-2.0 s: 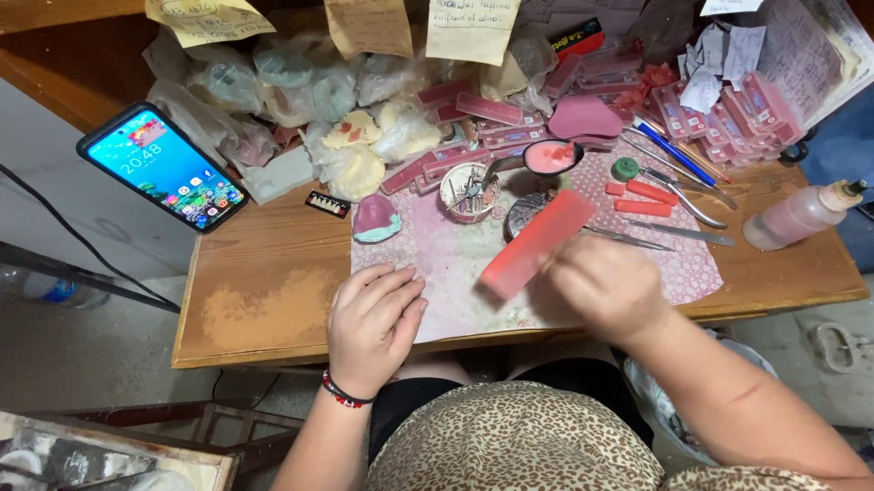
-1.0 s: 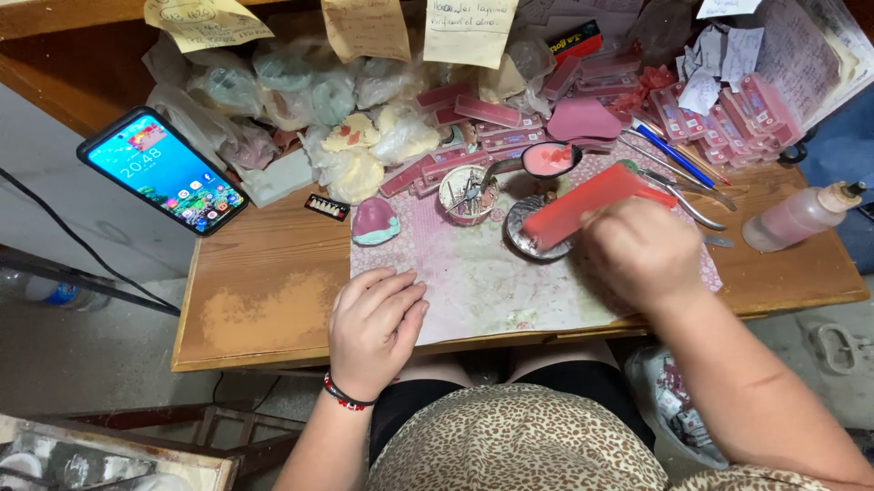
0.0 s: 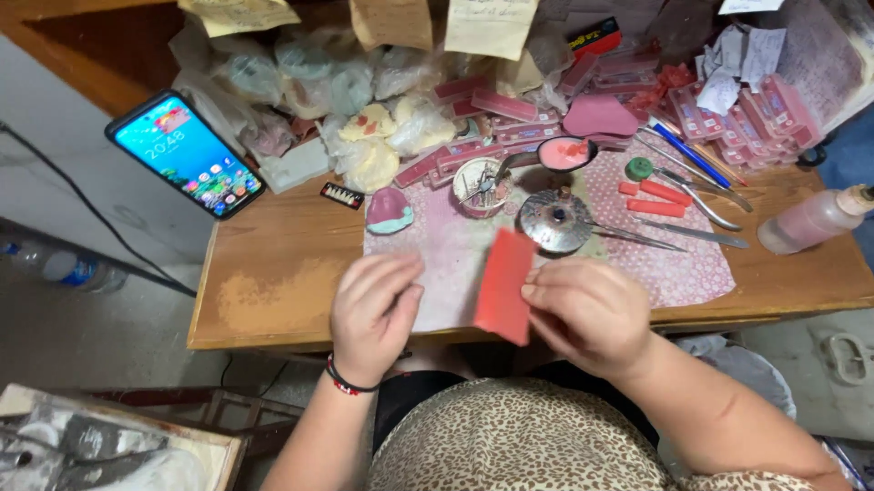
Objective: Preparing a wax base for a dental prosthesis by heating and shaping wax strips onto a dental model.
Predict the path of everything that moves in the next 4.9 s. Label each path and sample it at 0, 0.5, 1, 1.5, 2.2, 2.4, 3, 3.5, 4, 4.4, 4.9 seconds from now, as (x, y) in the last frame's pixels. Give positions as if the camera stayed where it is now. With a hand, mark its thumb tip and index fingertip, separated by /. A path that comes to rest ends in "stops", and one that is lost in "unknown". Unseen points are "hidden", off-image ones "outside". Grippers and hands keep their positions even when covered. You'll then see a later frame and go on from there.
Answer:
long red wax strip: (507, 285) (438, 307) (432, 311) (432, 316) (449, 310) (464, 307) (485, 293) (511, 292) (614, 195) (532, 234) (544, 231)
left hand: (420, 285)/(425, 266) (420, 300)/(432, 284) (422, 305)/(420, 301) (418, 312)/(415, 312) (415, 323)/(413, 301) (428, 319)/(425, 301) (442, 310)/(441, 284) (477, 319)/(480, 296) (454, 301)/(460, 290) (448, 305)/(452, 292) (450, 304)/(453, 295)
right hand: (523, 309)/(528, 302) (449, 290)/(446, 282) (447, 304)/(451, 297) (448, 314)/(458, 318) (485, 316)/(480, 295) (510, 313)/(502, 284) (532, 303)/(528, 270) (549, 285)/(541, 271) (643, 193)/(647, 200) (552, 224)/(564, 233) (572, 220)/(574, 227)

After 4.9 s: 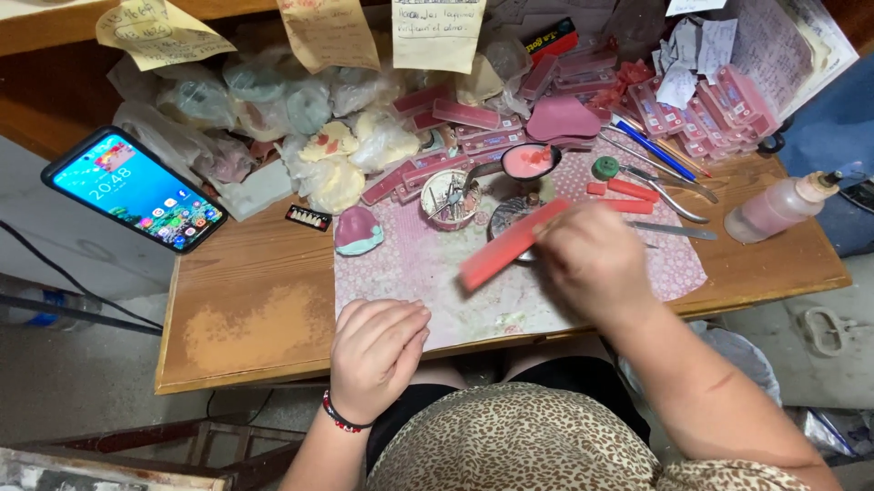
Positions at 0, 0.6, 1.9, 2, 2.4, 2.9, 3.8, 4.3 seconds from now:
long red wax strip: (513, 244) (554, 213) (580, 200) (545, 219) (539, 225) (437, 289) (397, 308) (399, 310)
left hand: (424, 328)/(426, 319) (424, 329)/(426, 319) (426, 333)/(426, 325) (425, 335)/(425, 325) (420, 337)/(423, 327) (316, 345)/(318, 320) (377, 306)/(374, 312) (373, 312)/(369, 316)
right hand: (540, 231)/(543, 238) (579, 202)/(583, 214) (608, 190)/(615, 206) (567, 206)/(575, 223) (554, 216)/(564, 230) (468, 295)/(454, 285) (413, 298)/(422, 304) (429, 298)/(432, 303)

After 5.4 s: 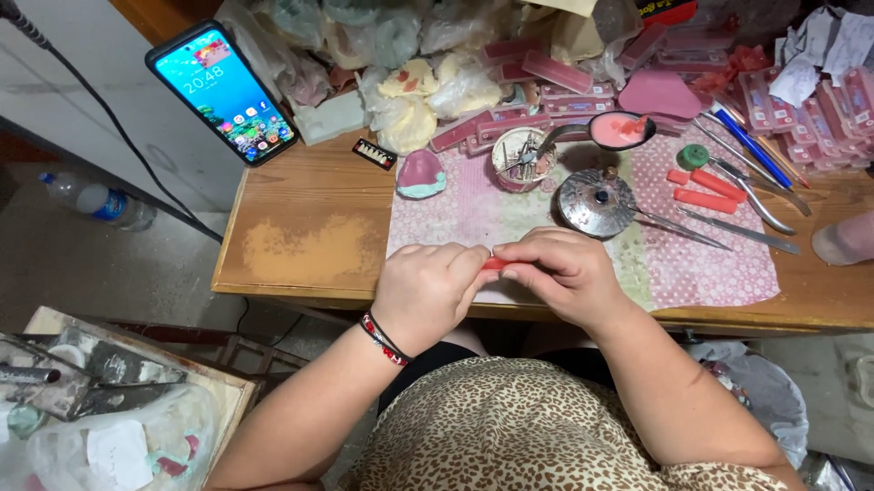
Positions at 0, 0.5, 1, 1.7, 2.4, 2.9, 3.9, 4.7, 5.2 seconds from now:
long red wax strip: (493, 263) (499, 265) (488, 256) (490, 261) (485, 256) (462, 259) (456, 262) (464, 270) (457, 273)
left hand: (491, 271)/(484, 257) (496, 276)/(487, 257) (491, 274)/(480, 244) (469, 275)/(467, 253) (437, 272)/(442, 249) (449, 270)/(449, 251) (430, 275)/(426, 257) (460, 279)/(455, 264) (441, 285)/(429, 279)
right hand: (502, 268)/(497, 255) (505, 274)/(500, 251) (525, 250)/(518, 242) (504, 276)/(508, 253) (511, 264)/(514, 247) (486, 280)/(481, 251) (488, 273)/(505, 261) (470, 283)/(483, 270) (469, 280)/(498, 268)

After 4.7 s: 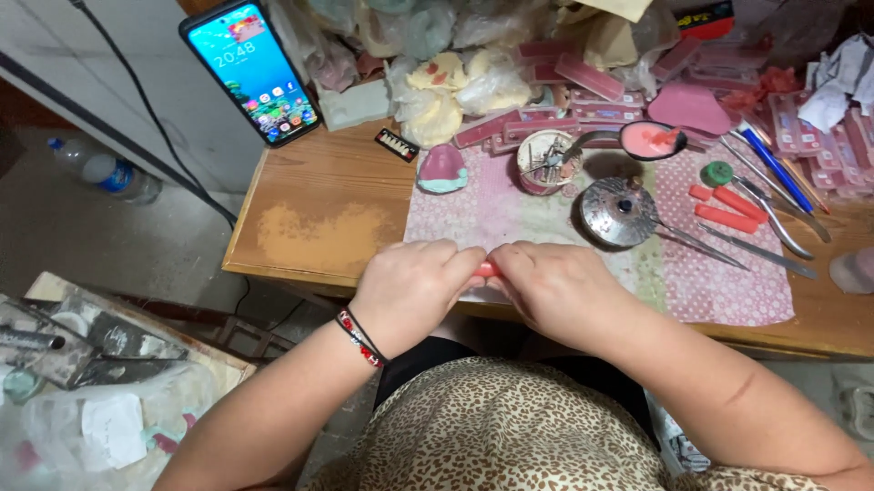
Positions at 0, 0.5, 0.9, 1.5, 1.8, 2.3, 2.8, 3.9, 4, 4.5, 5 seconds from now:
left hand: (483, 279)/(478, 264) (463, 283)/(450, 276) (442, 281)/(438, 268) (470, 275)/(466, 261) (470, 280)/(468, 263) (460, 281)/(460, 261) (453, 285)/(445, 265) (482, 295)/(479, 277) (479, 294)/(478, 276) (475, 292)/(475, 270) (494, 279)/(493, 257)
right hand: (490, 283)/(505, 272) (491, 280)/(520, 271) (507, 271)/(505, 258) (500, 269)/(510, 255) (517, 277)/(534, 267) (530, 286)/(549, 276) (535, 288)/(552, 285) (519, 290)/(533, 280) (522, 287)/(528, 278) (535, 285)/(536, 260) (512, 273)/(511, 251)

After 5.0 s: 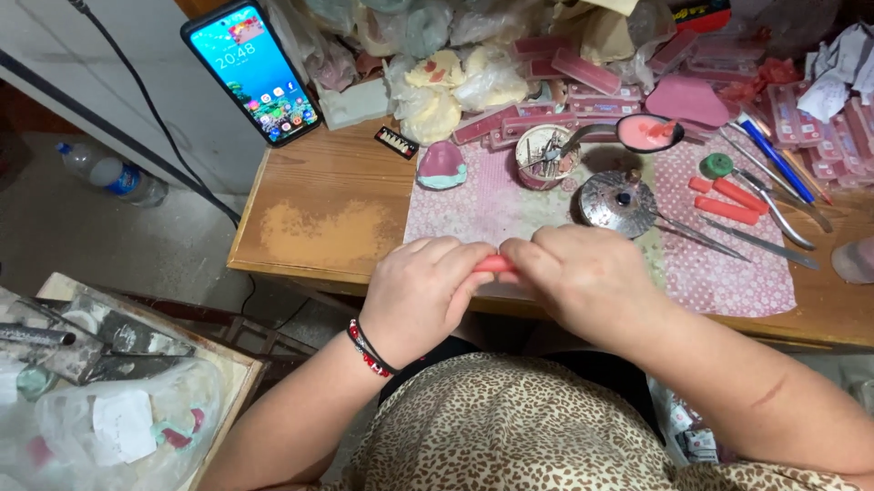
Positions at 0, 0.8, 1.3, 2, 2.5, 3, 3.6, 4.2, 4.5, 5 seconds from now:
long red wax strip: (494, 263) (493, 268) (492, 280) (523, 270) (541, 265) (452, 226) stops
teal dental model with pink base plate: (441, 165) (441, 165) (441, 165) (441, 165) (446, 198) (446, 258) stops
left hand: (493, 274)/(492, 253) (457, 281)/(454, 262) (445, 296)/(448, 269) (405, 209)/(405, 183) (470, 235)/(451, 146) (449, 249)/(444, 212) (446, 231)/(442, 212) (455, 243)/(432, 214) (446, 292)/(435, 207) (442, 280)/(437, 214)
right hand: (511, 268)/(510, 247) (535, 276)/(537, 261) (529, 287)/(529, 270) (548, 290)/(544, 246) (559, 286)/(560, 246) (478, 223)/(467, 202) (472, 229)/(470, 214) (470, 237)/(470, 219) (464, 237)/(463, 221) (462, 236)/(460, 218)

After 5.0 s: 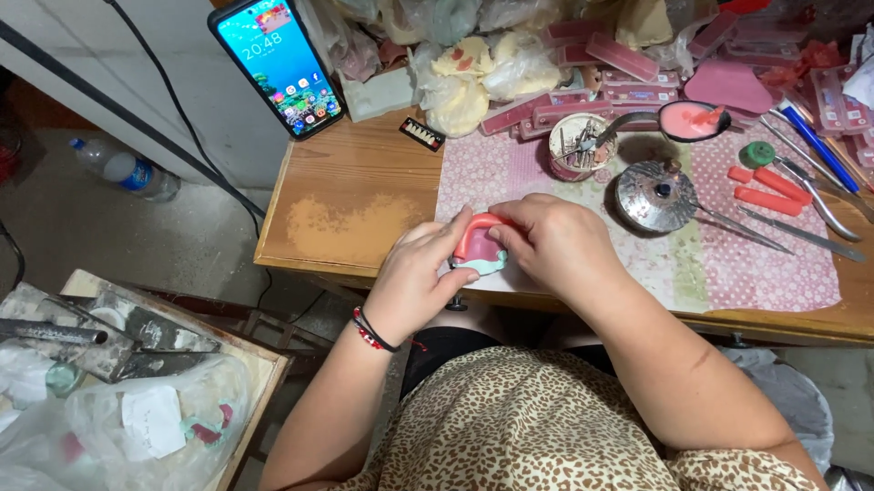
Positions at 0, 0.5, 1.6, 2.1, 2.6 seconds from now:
left hand: (474, 275)/(470, 207) (482, 273)/(471, 202) (475, 260)/(471, 207) (492, 268)/(470, 216) (482, 262)/(467, 214)
right hand: (495, 230)/(493, 211) (494, 228)/(488, 209) (490, 250)/(508, 215) (500, 235)/(501, 213) (495, 228)/(502, 223)

